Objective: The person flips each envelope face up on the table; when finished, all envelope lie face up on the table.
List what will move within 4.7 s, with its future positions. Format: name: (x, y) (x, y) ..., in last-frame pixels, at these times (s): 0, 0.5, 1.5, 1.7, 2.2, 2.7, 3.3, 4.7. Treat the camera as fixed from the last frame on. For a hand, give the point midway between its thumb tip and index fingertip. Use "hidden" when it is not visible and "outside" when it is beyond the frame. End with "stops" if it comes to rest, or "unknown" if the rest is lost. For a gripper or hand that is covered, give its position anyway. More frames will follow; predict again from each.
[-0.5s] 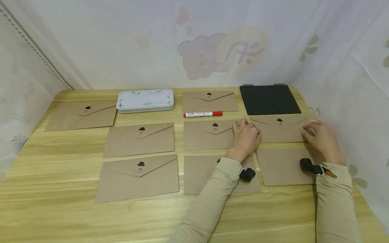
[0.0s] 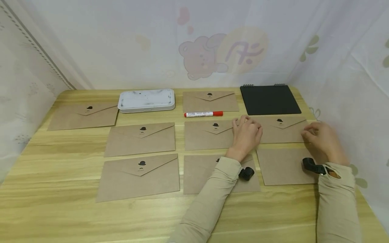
brown envelope with hat print: (289, 167) (289, 167) (289, 167) (289, 167) (292, 166) (295, 163) (301, 158) (301, 152)
left hand: (259, 128) (267, 165) (264, 179) (265, 179) (266, 182) (272, 170) (265, 158) (263, 154)
right hand: (303, 130) (311, 143) (309, 169) (308, 169) (307, 170) (309, 172) (330, 158) (331, 155)

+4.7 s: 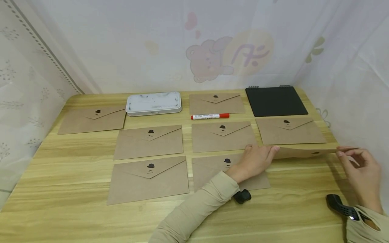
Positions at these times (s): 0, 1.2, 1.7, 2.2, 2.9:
brown envelope with hat print: (310, 153) (314, 150) (311, 154) (307, 160) (304, 166)
left hand: (271, 155) (277, 151) (273, 151) (278, 159) (276, 167)
right hand: (340, 156) (343, 152) (339, 149) (334, 153) (320, 157)

